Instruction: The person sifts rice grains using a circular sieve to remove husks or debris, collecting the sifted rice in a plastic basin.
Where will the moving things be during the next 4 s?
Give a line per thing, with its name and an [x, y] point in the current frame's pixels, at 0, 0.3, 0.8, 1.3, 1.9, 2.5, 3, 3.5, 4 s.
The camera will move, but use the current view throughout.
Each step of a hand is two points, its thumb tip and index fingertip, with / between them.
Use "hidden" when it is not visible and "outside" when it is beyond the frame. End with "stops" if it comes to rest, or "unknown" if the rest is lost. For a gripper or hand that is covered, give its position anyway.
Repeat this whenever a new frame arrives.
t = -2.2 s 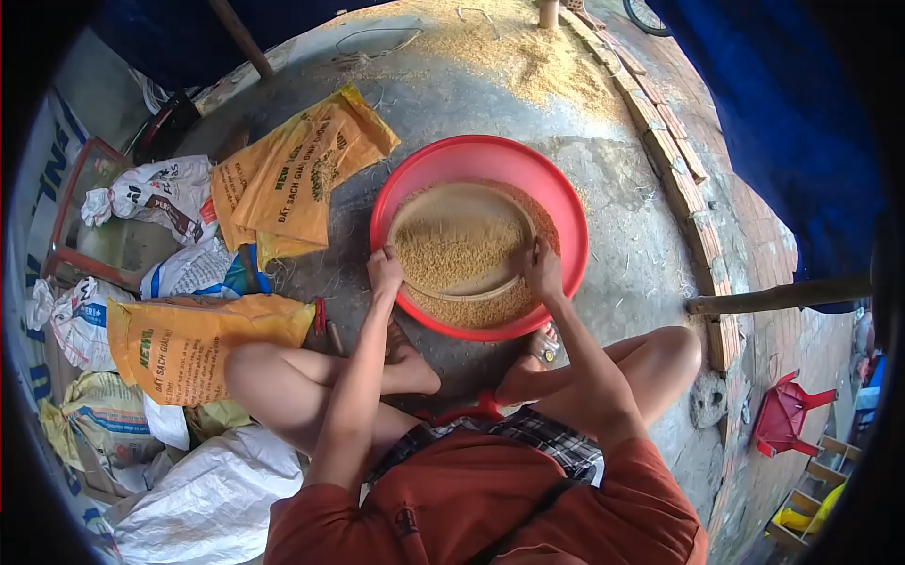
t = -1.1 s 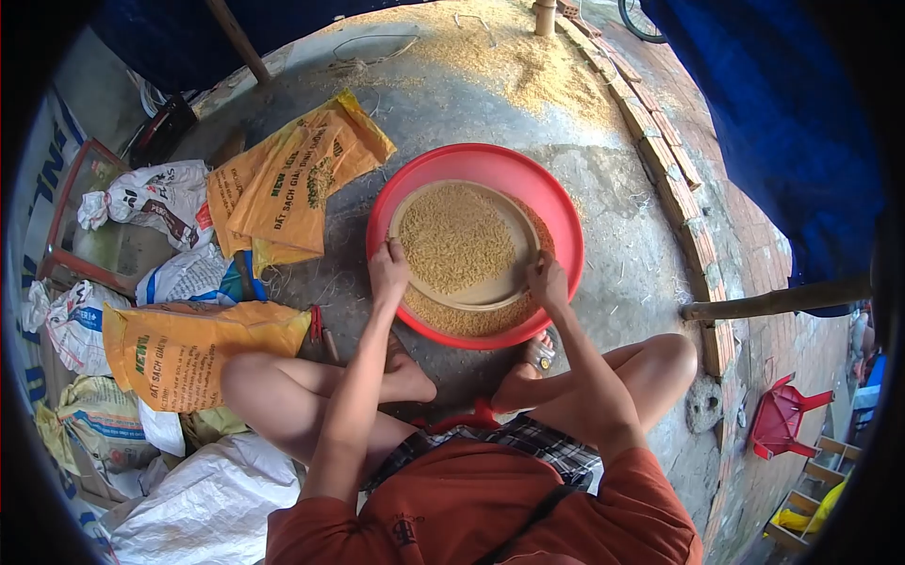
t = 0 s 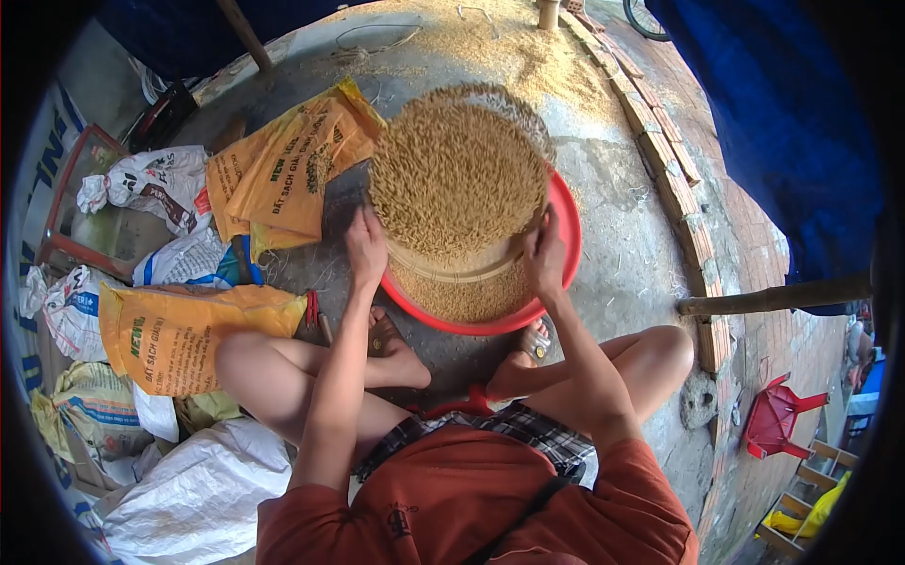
round woven bamboo sieve: [458, 198] [457, 235] [461, 249] [459, 208] [458, 184] [459, 185] [463, 214] [447, 236] [462, 200]
left hand: [370, 208]/[376, 210] [382, 234]/[385, 243] [390, 246]/[392, 256] [376, 214]/[381, 218] [369, 202]/[375, 204] [373, 200]/[378, 208] [386, 213]/[387, 223] [373, 233]/[384, 243] [380, 207]/[384, 215]
right hand: [533, 234]/[550, 207] [527, 250]/[538, 232] [527, 258]/[541, 240] [534, 233]/[547, 209] [541, 220]/[553, 193] [536, 227]/[549, 207] [533, 242]/[542, 236] [512, 249]/[511, 244] [533, 242]/[546, 222]

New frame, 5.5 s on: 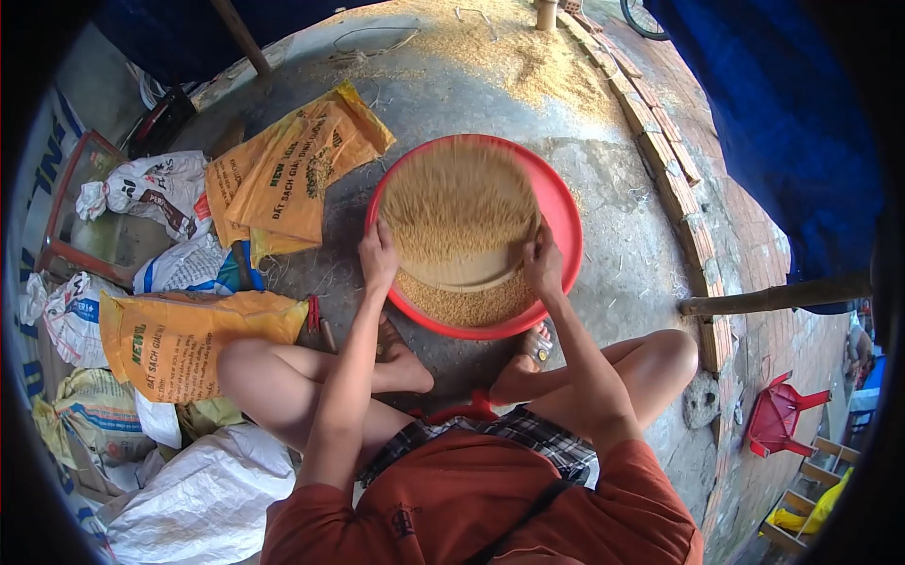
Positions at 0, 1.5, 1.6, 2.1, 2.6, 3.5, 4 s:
round woven bamboo sieve: [460, 220] [460, 237] [461, 219] [463, 242] [466, 254] [463, 188] [459, 215]
left hand: [381, 221]/[384, 221] [385, 235]/[386, 245] [381, 219]/[382, 228] [389, 241]/[392, 253] [396, 243]/[396, 253] [372, 206]/[378, 211] [378, 220]/[380, 225]
right hand: [531, 243]/[539, 227] [531, 250]/[538, 237] [543, 238]/[552, 220] [532, 251]/[537, 245] [530, 266]/[540, 264] [543, 238]/[559, 218] [536, 244]/[547, 224]

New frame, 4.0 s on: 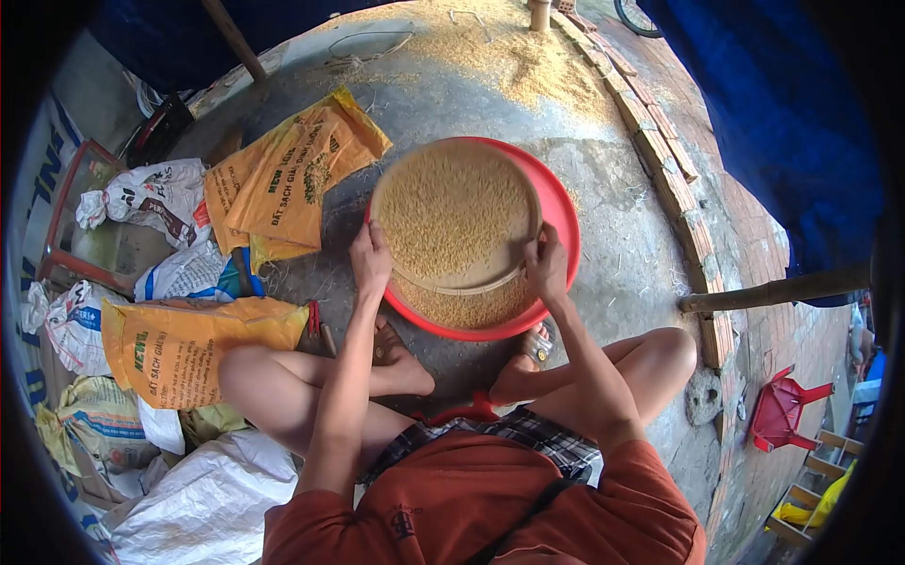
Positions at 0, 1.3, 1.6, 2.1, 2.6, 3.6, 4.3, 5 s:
round woven bamboo sieve: [455, 218] [445, 220] [443, 217] [454, 226] [463, 190] [442, 207] stops
left hand: [375, 224]/[378, 229] [377, 232]/[383, 235] [372, 222]/[376, 218] [385, 215]/[387, 209] [395, 206]/[379, 199] [375, 233]/[372, 231] [375, 231]/[376, 223] [380, 232]/[373, 231]
right hand: [533, 245]/[543, 224] [517, 238]/[525, 220] [518, 241]/[525, 225] [507, 226]/[507, 190] [458, 245]/[437, 222] [426, 236]/[410, 226] [484, 154]/[466, 135] [428, 244]/[401, 231]

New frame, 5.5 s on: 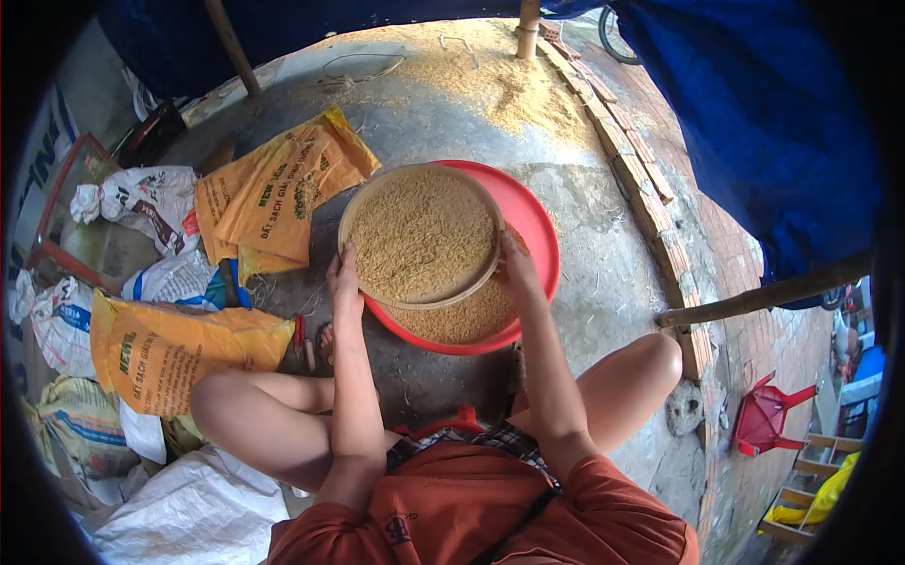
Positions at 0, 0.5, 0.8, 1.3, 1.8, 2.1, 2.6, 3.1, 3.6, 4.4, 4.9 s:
round woven bamboo sieve: [421, 236] [439, 274] [449, 223] [449, 245] [440, 267] [440, 252] [438, 224] [441, 258] [441, 275] [420, 254] [436, 241]
left hand: [349, 245]/[352, 238] [370, 266]/[377, 273] [363, 235]/[371, 225] [373, 249]/[382, 249] [364, 266]/[370, 270] [377, 246]/[377, 248] [353, 237]/[362, 242] [368, 259]/[374, 267] [370, 273]/[376, 282] [348, 253]/[357, 256] [363, 248]/[370, 251]
right hand: [500, 236]/[495, 232] [496, 275]/[491, 272] [526, 255]/[520, 241] [519, 263]/[515, 257] [497, 273]/[497, 271] [494, 275]/[493, 269] [510, 252]/[517, 247] [506, 270]/[512, 270] [500, 282]/[506, 283] [481, 269]/[485, 272] [499, 271]/[507, 266]

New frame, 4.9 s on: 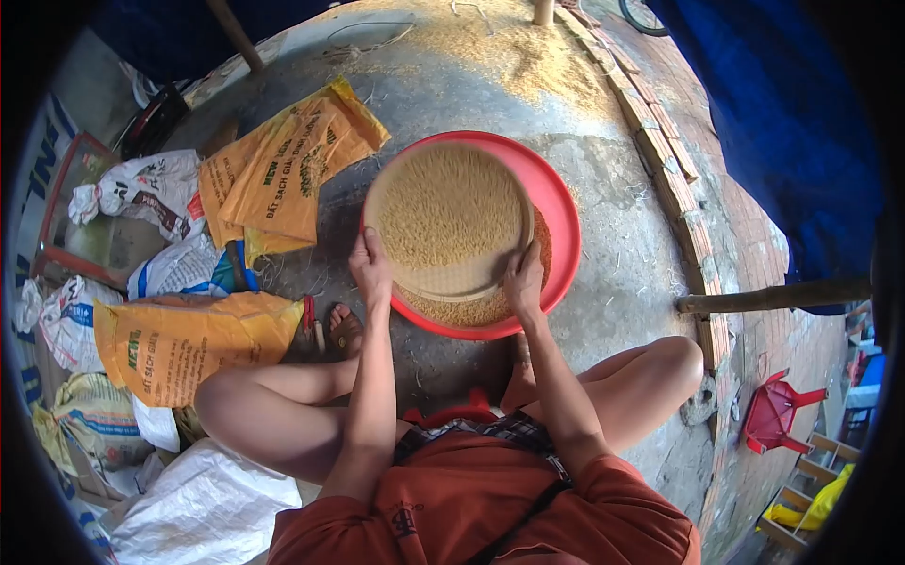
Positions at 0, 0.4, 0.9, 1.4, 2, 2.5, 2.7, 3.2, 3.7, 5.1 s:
round woven bamboo sieve: [448, 222] [456, 245] [452, 221] [463, 202] [457, 229] [461, 220] [469, 156] [447, 219] [454, 242] [446, 174]
left hand: [369, 230]/[377, 233] [383, 248]/[386, 254] [373, 231]/[375, 230] [381, 226]/[388, 224] [380, 228]/[383, 232] [394, 220]/[391, 224] [380, 177]/[383, 181] [372, 219]/[372, 226] [384, 237]/[384, 247] [354, 197]/[361, 202]
right hand: [517, 254]/[525, 248] [517, 261]/[525, 260] [522, 244]/[529, 240] [534, 245]/[538, 241] [518, 247]/[528, 246] [525, 245]/[534, 244] [545, 208]/[555, 201] [514, 240]/[522, 240] [514, 258]/[525, 259] [522, 220]/[532, 212]

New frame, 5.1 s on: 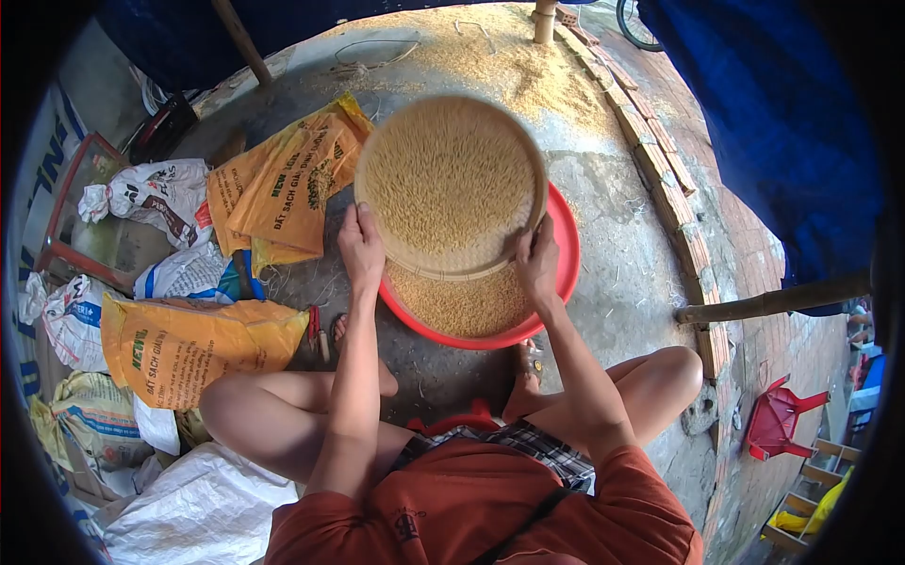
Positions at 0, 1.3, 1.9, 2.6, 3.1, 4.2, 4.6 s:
round woven bamboo sieve: [451, 188] [452, 178] [457, 232] [451, 219] [441, 207] [440, 213] [452, 209]
left hand: [363, 208]/[370, 213] [364, 203]/[369, 209] [390, 234]/[393, 244] [377, 226]/[378, 231] [373, 220]/[368, 209] [362, 206]/[366, 198] [379, 203]/[381, 199]
right hand: [523, 231]/[532, 224] [530, 227]/[539, 218] [520, 250]/[520, 256] [521, 243]/[529, 236] [518, 227]/[522, 225] [505, 182]/[499, 170] [428, 230]/[422, 212]

